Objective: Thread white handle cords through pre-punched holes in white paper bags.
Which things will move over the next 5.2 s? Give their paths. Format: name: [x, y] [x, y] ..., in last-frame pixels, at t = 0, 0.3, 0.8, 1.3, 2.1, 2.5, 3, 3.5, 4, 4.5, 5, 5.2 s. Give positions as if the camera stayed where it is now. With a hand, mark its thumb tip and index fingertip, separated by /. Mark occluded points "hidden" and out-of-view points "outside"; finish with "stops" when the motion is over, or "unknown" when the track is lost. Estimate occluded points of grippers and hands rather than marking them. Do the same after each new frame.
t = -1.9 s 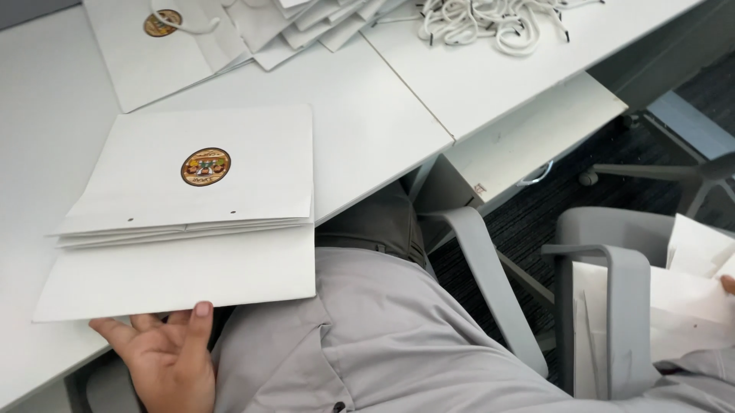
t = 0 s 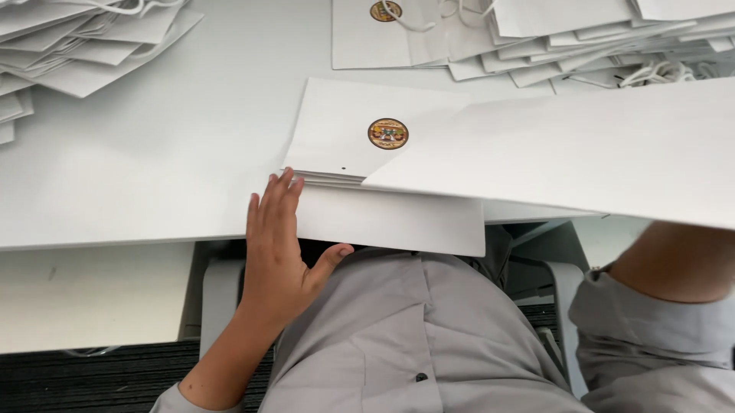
stack of white paper bags with logo: hidden [516, 155] [414, 130] [430, 86] [383, 162] [382, 158] [390, 171] [402, 209] [428, 267] [422, 269] stops
white handle cord with black tips: hidden hidden hidden hidden hidden hidden hidden [725, 128] [725, 128] [692, 143] [720, 127] outside
white handle cord with black tips: hidden hidden hidden hidden hidden hidden hidden hidden hidden [700, 138] [734, 124] outside
left hand: [354, 246]/[305, 183] [342, 212]/[352, 170] [294, 155]/[306, 130] [237, 132]/[239, 118] [411, 351]/[418, 333] [311, 169]/[274, 117] [333, 215]/[301, 168] [302, 226]/[287, 188] [244, 217]/[268, 237] [305, 214]/[306, 190] stops

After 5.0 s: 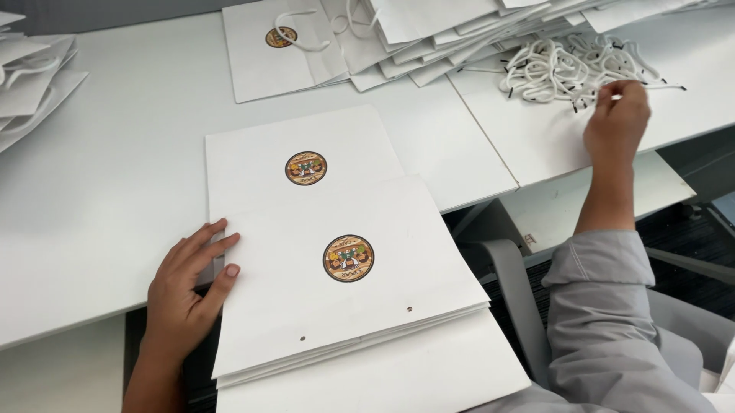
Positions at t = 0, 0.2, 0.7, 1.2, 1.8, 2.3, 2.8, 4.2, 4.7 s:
white handle cord with black tips: [614, 96] [620, 45] [498, 85] [349, 260] [409, 210] [381, 226] [372, 261] hidden hidden
white handle cord with black tips: [626, 92] [614, 49] [488, 94] [344, 262] [277, 188] [365, 227] [360, 277] [106, 175] [146, 211]
left hand: [236, 265]/[233, 239] [239, 266]/[236, 241] [238, 275]/[234, 243] [339, 327]/[346, 269] [108, 266]/[111, 222] [281, 302]/[283, 242] [342, 361]/[347, 290] [106, 178]/[96, 162] [148, 219]/[144, 205]
right hand: [601, 95]/[602, 93] [653, 49]/[645, 49] [544, 65]/[535, 72] [385, 241]/[377, 231] [434, 193]/[429, 171] [411, 210]/[404, 201] [393, 252]/[385, 240] unknown

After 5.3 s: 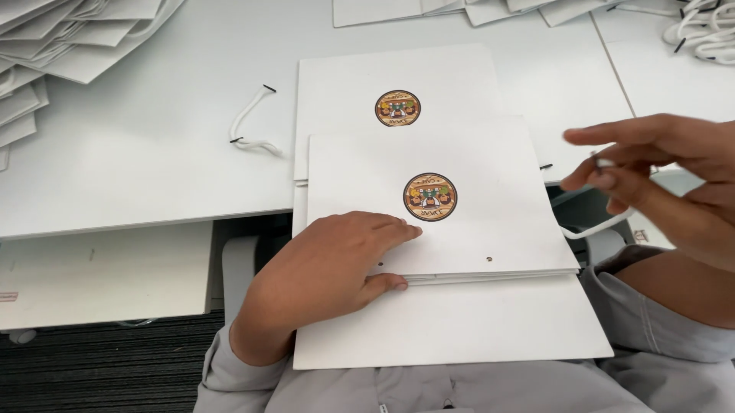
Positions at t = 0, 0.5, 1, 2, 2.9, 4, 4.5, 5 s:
stack of white paper bags with logo: [436, 241] [436, 241] [430, 229] [424, 230] [428, 231] [429, 231] [422, 239] [422, 239]
white handle cord with black tips: [603, 225] [557, 221] [535, 233] [507, 245] [515, 240] [511, 240] [567, 222] [449, 198]
left hand: [403, 285]/[411, 234] [419, 257]/[429, 246] [421, 270]/[412, 279] [447, 255]/[432, 253] [469, 256]/[450, 261] [477, 258]/[439, 267] [423, 280]/[433, 254] [352, 277]/[355, 240]
right hand: [604, 163]/[580, 134] [523, 232]/[494, 223] [518, 251]/[502, 252] [502, 268]/[478, 237] [500, 259]/[483, 227] [515, 240]/[523, 232] [612, 208]/[596, 184] [494, 222]/[457, 172]

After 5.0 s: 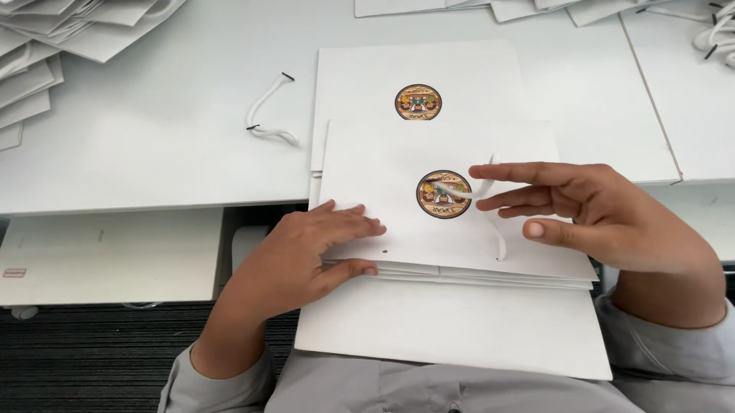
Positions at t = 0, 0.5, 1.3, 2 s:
white handle cord with black tips: [482, 195] [521, 198] [506, 224] [454, 230]
left hand: [376, 270]/[380, 233] [375, 260]/[377, 249] [387, 255]/[400, 246] [388, 268]/[391, 266]
right hand: [531, 223]/[491, 169] [550, 188]/[554, 151] [468, 188]/[462, 175] [425, 249]/[427, 249]

